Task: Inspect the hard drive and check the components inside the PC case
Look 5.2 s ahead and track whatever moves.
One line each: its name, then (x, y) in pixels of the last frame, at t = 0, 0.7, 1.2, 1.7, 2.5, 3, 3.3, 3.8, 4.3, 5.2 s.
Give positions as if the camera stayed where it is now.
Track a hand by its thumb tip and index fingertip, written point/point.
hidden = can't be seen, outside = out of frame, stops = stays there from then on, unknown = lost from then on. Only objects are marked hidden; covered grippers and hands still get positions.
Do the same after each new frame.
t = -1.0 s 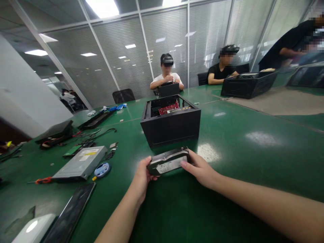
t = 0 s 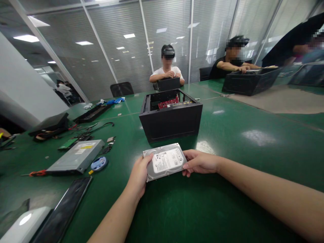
3.5-inch hard drive: (165, 162) (165, 161) (165, 162) (165, 161) (168, 160) (169, 163) (168, 163) (167, 163) (162, 155) (148, 160)
left hand: (155, 155)/(157, 153) (153, 155)/(156, 154) (149, 158)/(155, 153) (152, 164)/(154, 153) (159, 161)/(148, 147) (175, 184)/(165, 151) (172, 183)/(164, 154) (172, 182)/(163, 155) (168, 169)/(158, 153) (124, 156)/(161, 153)
right hand: (185, 170)/(174, 161) (189, 168)/(175, 160) (189, 169)/(175, 161) (186, 164)/(176, 161) (179, 160)/(175, 158) (178, 162)/(174, 159) (180, 156)/(174, 158) (179, 155)/(173, 159) (185, 144)/(175, 155) (183, 145)/(174, 161)

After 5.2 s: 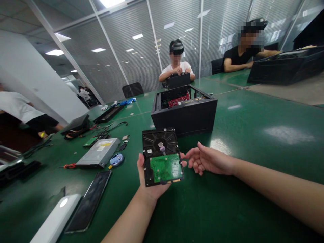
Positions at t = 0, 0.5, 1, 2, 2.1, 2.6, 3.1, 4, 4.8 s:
3.5-inch hard drive: (162, 157) (167, 161) (167, 161) (156, 149) (156, 149) (142, 150) stops
open black PC case with red card inside: (184, 110) (184, 110) (184, 110) (184, 110) (184, 110) (184, 110) (184, 110) (182, 112) (204, 143)
left hand: (139, 153)/(174, 150) (144, 155)/(180, 156) (151, 159)/(177, 155) (164, 158)/(150, 140) (163, 158)/(150, 140) (152, 155)/(137, 146) (151, 155)/(136, 147) (149, 152)/(134, 150) (149, 151)/(136, 145)
right hand: (196, 143)/(187, 158) (196, 144)/(187, 160) (195, 145)/(187, 161) (194, 149)/(187, 164) (193, 150)/(187, 164) (193, 152)/(188, 165) (193, 152)/(186, 162) (170, 103)/(177, 105) (212, 150)/(203, 130)

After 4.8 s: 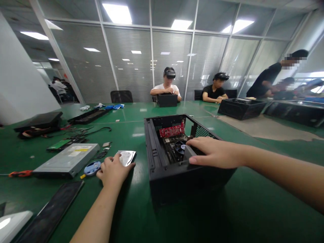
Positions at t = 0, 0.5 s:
open black PC case with red card inside: (185, 157) (199, 190)
left hand: (133, 161)/(120, 154) (134, 159)/(130, 154)
right hand: (191, 162)/(185, 146) outside/(223, 195)

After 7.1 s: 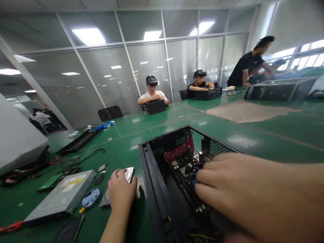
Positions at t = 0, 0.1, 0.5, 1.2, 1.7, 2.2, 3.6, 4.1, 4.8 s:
3.5-inch hard drive: (122, 182) (120, 181) (121, 183) (121, 182) (144, 177) (165, 184) (158, 195) (146, 184) (150, 182)
open black PC case with red card inside: hidden (192, 186) (185, 177) (151, 134) (154, 134) stops
left hand: (134, 176)/(126, 171) (131, 176)/(118, 174) (132, 180)/(118, 180) (130, 180)/(116, 182) (148, 184)/(138, 176) (160, 196)/(153, 169) (141, 171)/(140, 174) (153, 182)/(139, 172) (161, 196)/(154, 171)

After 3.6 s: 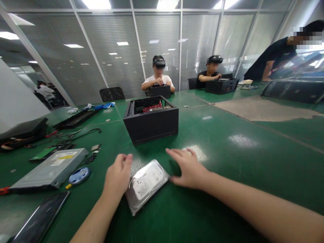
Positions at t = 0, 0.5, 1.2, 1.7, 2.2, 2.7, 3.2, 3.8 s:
3.5-inch hard drive: (147, 184) (136, 171) (140, 170) (140, 168) (138, 170) (151, 174) (154, 174) (155, 174)
left hand: (131, 157)/(131, 160) (143, 170)/(130, 158) (149, 185)/(146, 159) (147, 184)/(150, 164) (136, 162)/(126, 157) (138, 162)/(137, 154) (152, 175)/(145, 158) (154, 194)/(148, 157)
right hand: (174, 175)/(170, 148) (180, 153)/(179, 144) (178, 156)/(177, 153) (178, 156)/(177, 153) (176, 157)/(176, 152) (169, 194)/(159, 169) (169, 193)/(158, 168) (170, 191)/(157, 169)

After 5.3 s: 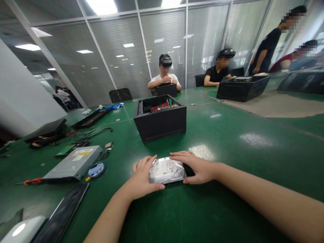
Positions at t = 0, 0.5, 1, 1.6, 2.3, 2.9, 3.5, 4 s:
left hand: (164, 188)/(157, 158) (163, 188)/(158, 157) (164, 187)/(160, 157) (164, 188)/(161, 160) (164, 187)/(160, 158) (153, 163)/(150, 159) (165, 191)/(163, 158) (170, 188)/(170, 167)
right hand: (186, 185)/(171, 158) (186, 184)/(173, 151) (186, 184)/(172, 154) (187, 190)/(177, 176) (184, 183)/(177, 174) (184, 159)/(178, 153) (181, 183)/(172, 156) (181, 187)/(173, 154)

